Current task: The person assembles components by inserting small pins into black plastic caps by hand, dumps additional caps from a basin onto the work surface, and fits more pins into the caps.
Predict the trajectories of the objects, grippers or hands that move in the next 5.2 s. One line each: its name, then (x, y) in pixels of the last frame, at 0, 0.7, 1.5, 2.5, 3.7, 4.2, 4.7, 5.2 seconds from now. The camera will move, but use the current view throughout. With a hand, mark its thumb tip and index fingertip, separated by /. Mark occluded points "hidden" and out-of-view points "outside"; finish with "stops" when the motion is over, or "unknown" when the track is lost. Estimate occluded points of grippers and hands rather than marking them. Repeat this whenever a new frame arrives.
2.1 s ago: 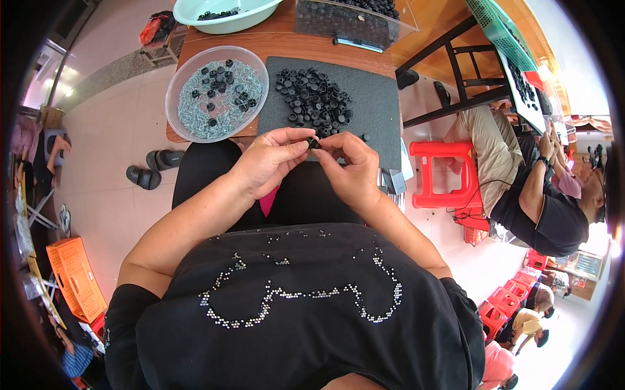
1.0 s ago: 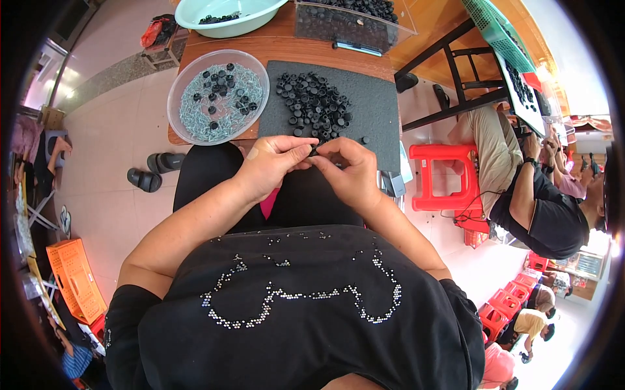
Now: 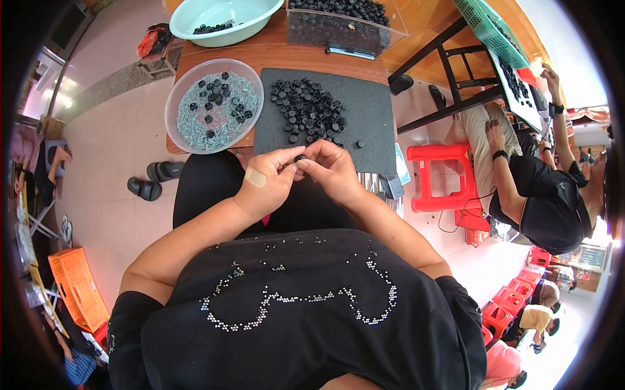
small black plastic insert: hidden hidden hidden hidden (280, 160) (296, 164) (293, 163) (290, 162)
left hand: (299, 160)/(307, 146) (282, 159)/(286, 125) (232, 120)/(233, 109) (270, 120)/(275, 114) (277, 152)/(287, 147) (294, 159)/(300, 151) (293, 163)/(300, 158) (284, 158)/(292, 152)
right hand: (304, 161)/(308, 157) (308, 162)/(315, 155) (335, 115)/(336, 114) (316, 125)/(321, 122) (309, 159)/(309, 159) (312, 165)/(313, 164) (309, 171)/(312, 169) (303, 168)/(302, 153)

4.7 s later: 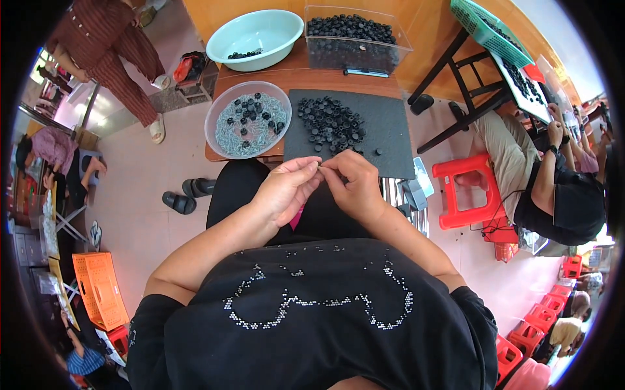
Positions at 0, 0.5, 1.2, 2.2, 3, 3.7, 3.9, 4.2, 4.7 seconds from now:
small black plastic insert: (316, 162) (314, 162) (338, 149) (333, 149) (335, 148) (334, 153) hidden hidden hidden
left hand: (316, 160)/(322, 158) (308, 157)/(315, 154) (313, 155)/(315, 151) (325, 149)/(330, 144) (319, 144)/(331, 142) (323, 147)/(332, 142) (322, 147)/(332, 141) (322, 148)/(331, 144) (327, 153)/(335, 147)
right hand: (330, 168)/(332, 165) (325, 167)/(324, 153) (347, 147)/(348, 143) (340, 152)/(341, 146) (343, 154)/(345, 146) (339, 158)/(342, 148) (338, 158)/(343, 150) (339, 158)/(342, 152) (336, 162)/(339, 155)

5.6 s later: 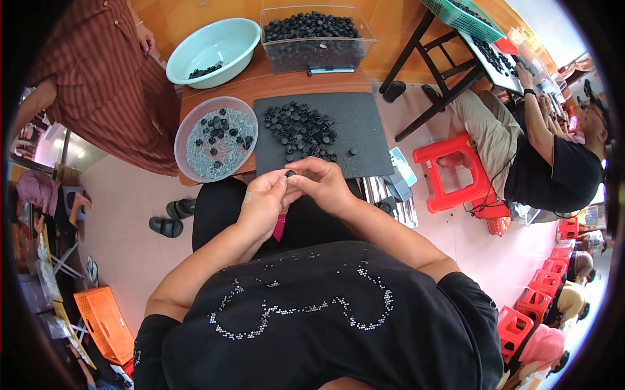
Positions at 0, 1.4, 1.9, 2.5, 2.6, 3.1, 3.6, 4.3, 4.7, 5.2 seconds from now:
small black plastic insert: hidden hidden hidden hidden hidden hidden hidden (273, 158) (280, 153) (288, 156)
small metal pin: hidden hidden hidden (282, 160) (281, 159) (284, 156) (288, 154) (298, 154) (292, 150) (291, 159)
left hand: (290, 174)/(302, 170) (273, 167)/(275, 158) (251, 139)/(248, 136) (274, 146)/(279, 148) (275, 148)/(281, 150) (277, 153)/(285, 154) (282, 151)/(288, 152) (272, 147)/(277, 148) (275, 149)/(279, 145) (283, 153)/(289, 148)
right hand: (293, 177)/(290, 167) (288, 124)/(290, 124) (286, 132)/(289, 128) (285, 156)/(286, 152) (285, 159)/(284, 153) (292, 165)/(288, 155) (297, 156)/(294, 151) (306, 147)/(308, 147) (301, 152)/(300, 149) (301, 158)/(299, 154)

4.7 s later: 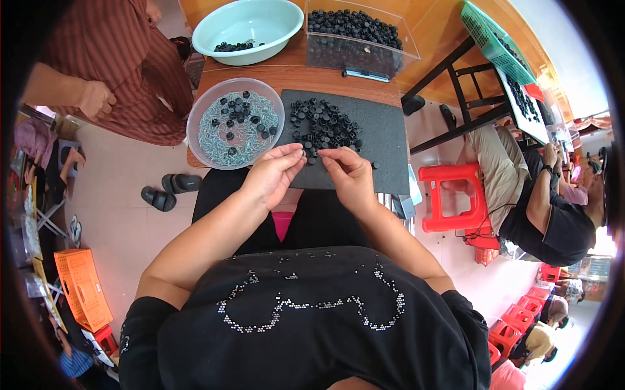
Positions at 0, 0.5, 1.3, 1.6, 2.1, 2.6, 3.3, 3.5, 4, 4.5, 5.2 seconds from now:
small black plastic insert: (303, 152) (314, 160) (307, 175) (308, 168) (326, 165) (328, 163) (331, 155) (329, 157) (326, 163) (322, 165) hidden
black plastic cap: hidden hidden hidden hidden hidden hidden (324, 153) (321, 156) (311, 158) (316, 162) (318, 162)
left hand: (299, 148)/(302, 144) (310, 156)/(316, 151) (305, 171)/(311, 166) (303, 163)/(310, 156) (299, 143)/(302, 135) (295, 135)/(298, 131) (325, 159)/(323, 148) (324, 159)/(324, 150) (305, 151)/(312, 145) (309, 157)/(318, 149) (309, 159)/(319, 148)
right hand: (327, 157)/(326, 154) (327, 165)/(327, 161) (316, 175)/(315, 169) (315, 173)/(313, 161) (329, 168)/(330, 161) (331, 168)/(337, 162) (333, 158)/(336, 151) (332, 161)/(335, 153) (331, 167)/(333, 157) stops

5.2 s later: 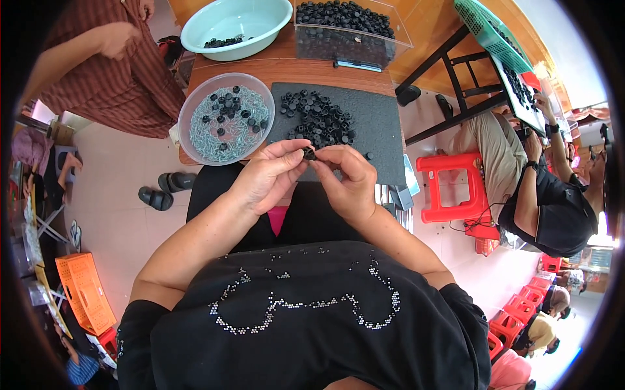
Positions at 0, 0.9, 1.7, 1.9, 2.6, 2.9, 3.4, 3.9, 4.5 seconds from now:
left hand: (299, 150)/(309, 140) (305, 148)/(312, 138) (304, 148)/(311, 139) (304, 147)/(312, 139) (316, 158)/(318, 138) (307, 160)/(311, 144) (303, 166)/(305, 139) (288, 186)/(292, 176) (283, 176)/(288, 171)
right hand: (319, 160)/(322, 152) (320, 155)/(323, 149) (323, 156)/(325, 149) (322, 157)/(324, 149) (321, 150)/(322, 146) (313, 154)/(311, 143) (306, 161)/(305, 153) (341, 77)/(340, 80) (316, 149)/(316, 147)

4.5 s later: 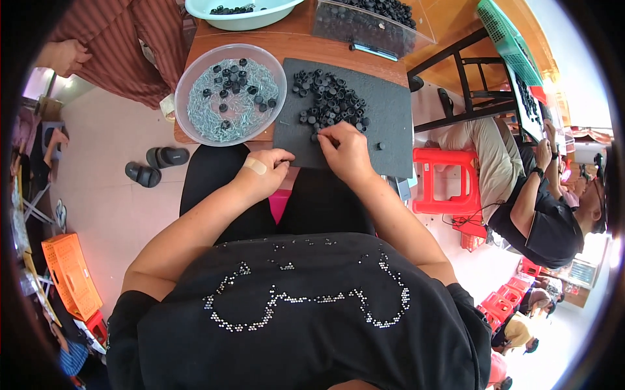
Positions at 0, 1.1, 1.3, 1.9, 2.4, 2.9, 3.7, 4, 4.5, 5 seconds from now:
small black plastic insert: hidden hidden hidden (289, 133) (308, 137) (313, 144) (305, 141) (308, 146) stops
left hand: (289, 161)/(294, 154) (282, 142)/(287, 140) (281, 140)/(286, 136) (283, 129)/(289, 125) (302, 132)/(308, 129) (310, 142)/(317, 139) (300, 136)/(309, 141) (303, 142)/(315, 151) (304, 119)/(320, 129) (303, 118)/(324, 128)
right hand: (327, 135)/(327, 133) (309, 113)/(312, 112) (303, 114)/(309, 110) (317, 127)/(318, 132) (320, 141)/(321, 140) (325, 144)/(326, 142) (315, 147)/(313, 134) (315, 149)/(312, 140) (337, 132)/(333, 128) (319, 149)/(321, 140)

